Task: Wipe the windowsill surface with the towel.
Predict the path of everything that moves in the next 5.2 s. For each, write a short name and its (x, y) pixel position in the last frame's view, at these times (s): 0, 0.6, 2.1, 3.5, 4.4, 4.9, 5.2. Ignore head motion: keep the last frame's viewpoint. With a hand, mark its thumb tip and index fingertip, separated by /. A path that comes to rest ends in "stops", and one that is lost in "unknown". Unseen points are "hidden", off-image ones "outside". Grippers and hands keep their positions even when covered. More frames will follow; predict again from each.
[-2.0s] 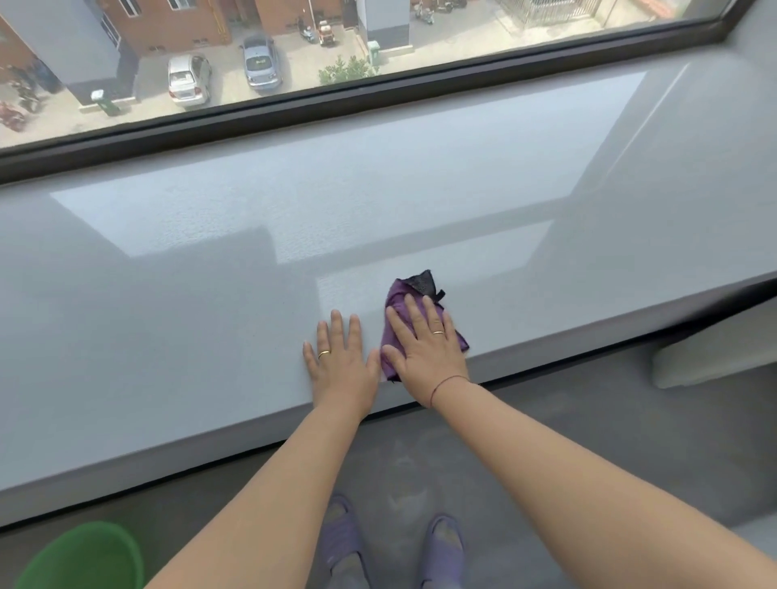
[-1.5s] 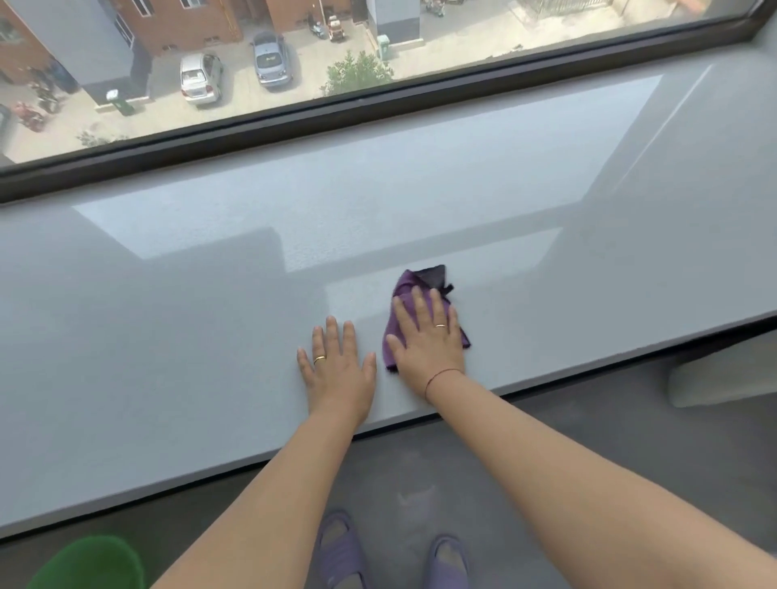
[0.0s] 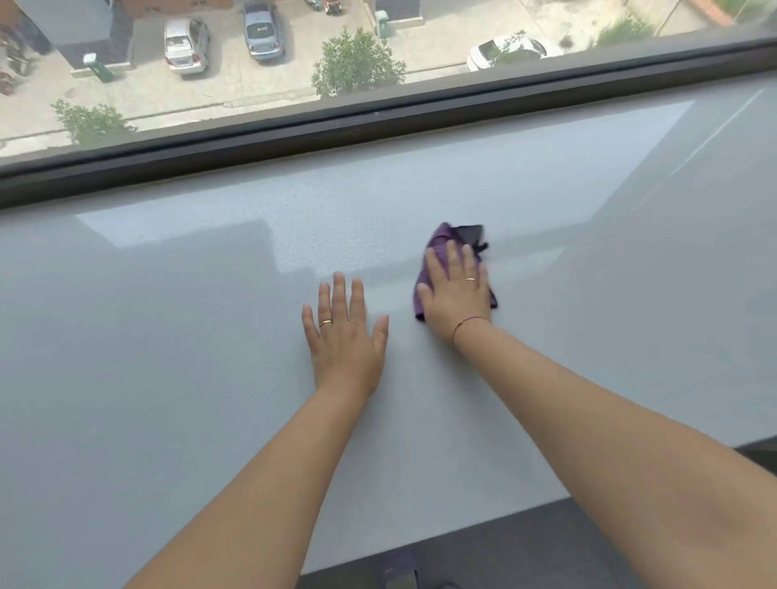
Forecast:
purple and black towel: (453, 265) (424, 249) (451, 157) (535, 131) (538, 147) (605, 169) (538, 202)
left hand: (378, 312)/(350, 273) (383, 295)/(357, 255) (402, 240)/(369, 217) (501, 204)/(470, 170) (507, 209)/(472, 180) (507, 232)/(477, 200) (514, 261)/(481, 228)
right hand: (423, 280)/(434, 244) (406, 265)/(406, 230) (431, 171)/(443, 146) (518, 145)/(517, 124) (515, 165)/(518, 140) (578, 184)/(586, 159) (525, 225)/(517, 197)

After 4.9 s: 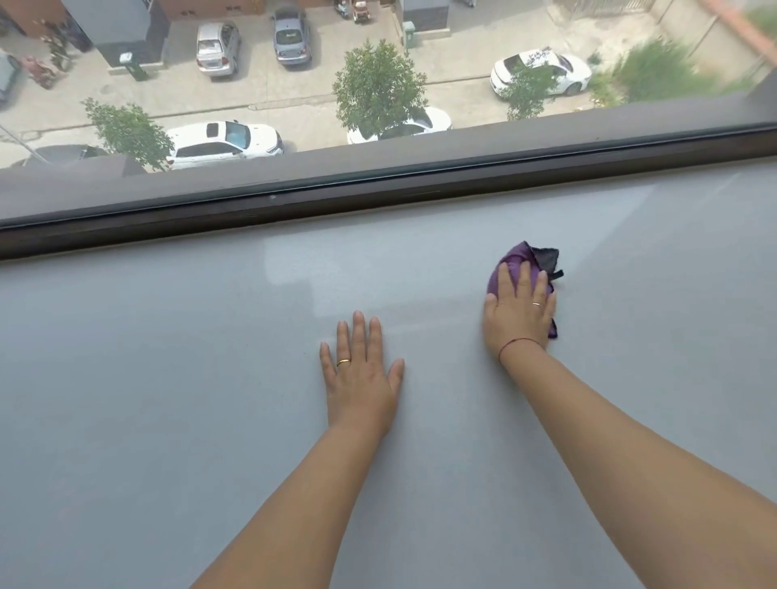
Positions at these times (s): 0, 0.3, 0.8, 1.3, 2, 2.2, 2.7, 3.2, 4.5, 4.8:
purple and black towel: (524, 278) (439, 315) (411, 369) (431, 423) (514, 491) (558, 519) outside (668, 573) (614, 448) (724, 388)
left hand: (395, 352)/(366, 311) (395, 391)/(363, 347) (380, 441)/(348, 392) (384, 477)/(355, 423) (398, 545)/(378, 486) (401, 567)/(378, 506) outside/(386, 562) outside/(480, 556) (587, 530)/(559, 471) (582, 482)/(554, 425)
right hand: (493, 293)/(507, 262) (420, 341)/(419, 305) (389, 404)/(386, 362) (398, 457)/(401, 408) (486, 523)/(485, 469) (514, 538)/(532, 484) outside/(565, 558) outside/(642, 538) (586, 490)/(580, 435) (688, 406)/(699, 367)

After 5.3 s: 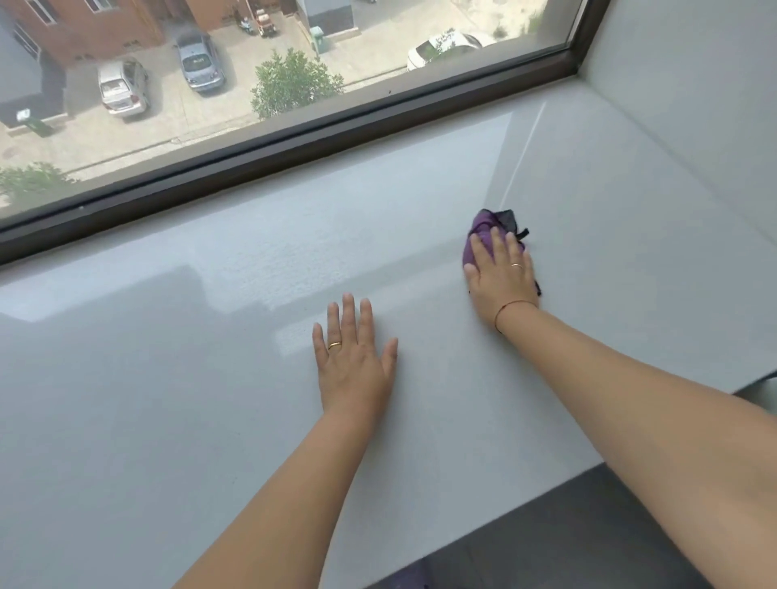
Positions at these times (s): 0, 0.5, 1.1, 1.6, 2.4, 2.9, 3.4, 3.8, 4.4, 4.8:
purple and black towel: (495, 243) (469, 215) (418, 207) (412, 177) (314, 183) (455, 131) (520, 118) (492, 129) (565, 144) (499, 201)
left hand: (387, 334)/(358, 293) (385, 334)/(353, 294) (372, 284)/(342, 252) (371, 246)/(335, 225) (377, 245)/(340, 221) (397, 219)/(360, 205) (439, 212)/(408, 191) (499, 213)/(470, 183) (508, 219)/(477, 185) (512, 267)/(474, 231)
right hand: (470, 264)/(478, 234) (447, 235)/(456, 207) (393, 228)/(400, 199) (388, 191)/(394, 169) (308, 204)/(293, 189) (434, 149)/(439, 128) (507, 135)/(507, 116) (487, 145)/(478, 127) (552, 167)/(550, 144) (495, 231)/(483, 204)

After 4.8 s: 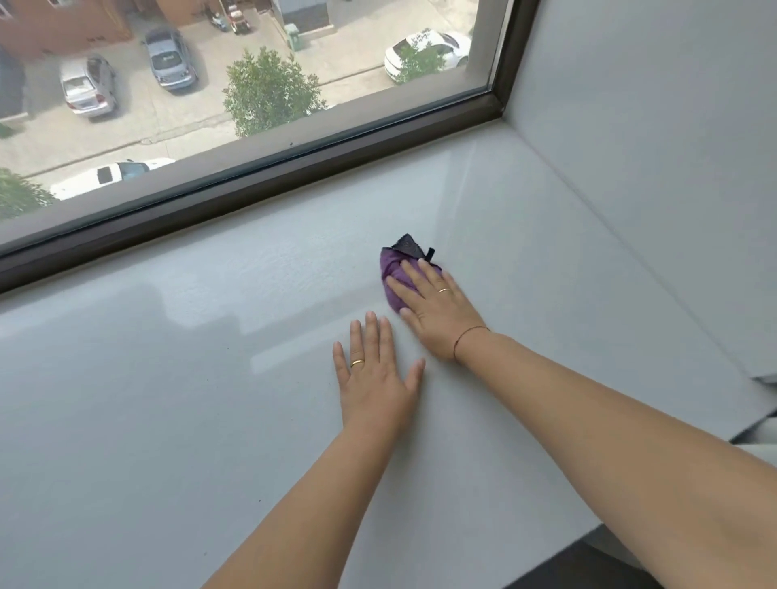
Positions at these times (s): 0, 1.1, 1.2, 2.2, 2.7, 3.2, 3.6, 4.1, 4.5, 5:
purple and black towel: (408, 270) (478, 385) (556, 368) (536, 491) (558, 446) (601, 394) (649, 379) (594, 316) (612, 274) (548, 222)
left hand: (415, 351)/(376, 309) (428, 428)/(394, 380) (430, 434)/(395, 384) (460, 508)/(431, 452) (512, 484)/(482, 429) (537, 438)/(505, 384) (543, 431)/(514, 374) (534, 400)/(505, 347) (520, 318)/(493, 274) (512, 300)/(481, 260)
right hand: (403, 304)/(393, 271) (474, 421)/(464, 376) (538, 402)/(536, 358) (529, 532)/(516, 477) (552, 488)/(539, 435) (586, 429)/(583, 382) (612, 391)/(626, 352) (559, 336)/(574, 301) (576, 288)/(591, 257) (522, 242)/(527, 211)

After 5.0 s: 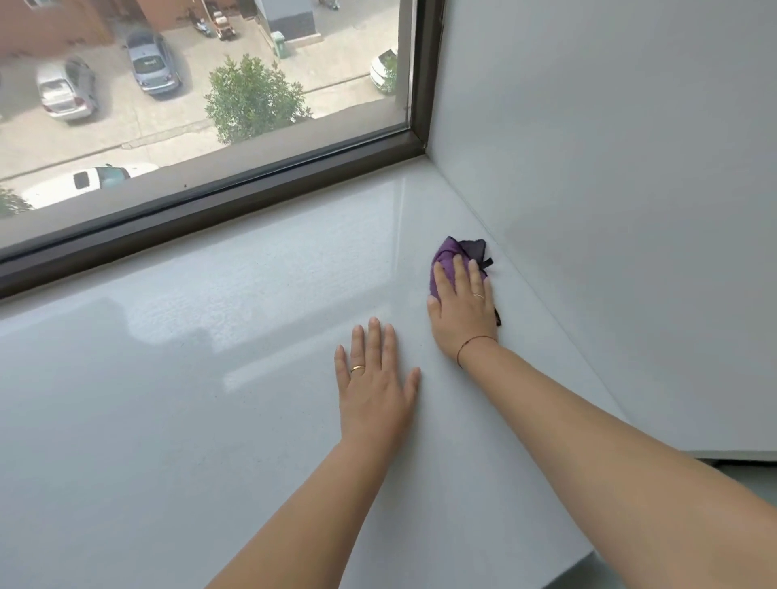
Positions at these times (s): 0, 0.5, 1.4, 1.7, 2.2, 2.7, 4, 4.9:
purple and black towel: (460, 271) (435, 229) (419, 173) (346, 194) (383, 182) (391, 149) (28, 270) outside
left hand: (412, 361)/(381, 317) (393, 305)/(360, 266) (393, 277)/(357, 239) (391, 279)/(355, 239) (356, 275)/(321, 242) (337, 279)/(303, 248) outside outside
right hand: (433, 292)/(440, 258) (411, 251)/(417, 222) (406, 188)/(408, 167) (341, 212)/(328, 192) (385, 164)/(373, 161) (377, 179)/(381, 141) (25, 315)/(10, 265) outside

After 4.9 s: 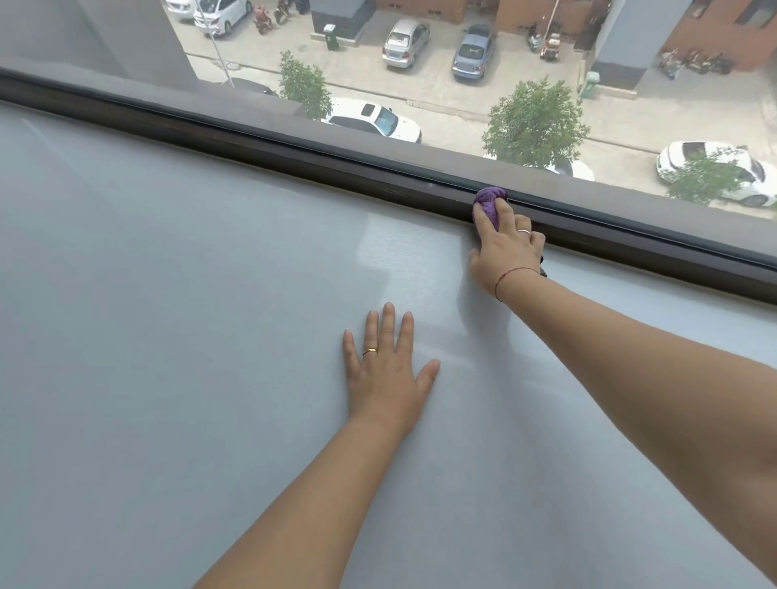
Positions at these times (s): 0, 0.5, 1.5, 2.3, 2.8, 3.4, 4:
purple and black towel: (495, 214) (446, 199) (382, 186) (263, 155) (144, 123) (44, 92) outside
left hand: (432, 353)/(403, 305) (314, 317)/(288, 278) (229, 302)/(208, 261) (128, 252)/(108, 222) (39, 227)/(23, 200) outside outside
right hand: (477, 246)/(478, 203) (418, 228)/(432, 185) (354, 215)/(371, 171) (242, 187)/(251, 143) (139, 156)/(136, 115) (49, 129)/(39, 92) (0, 116)/outside

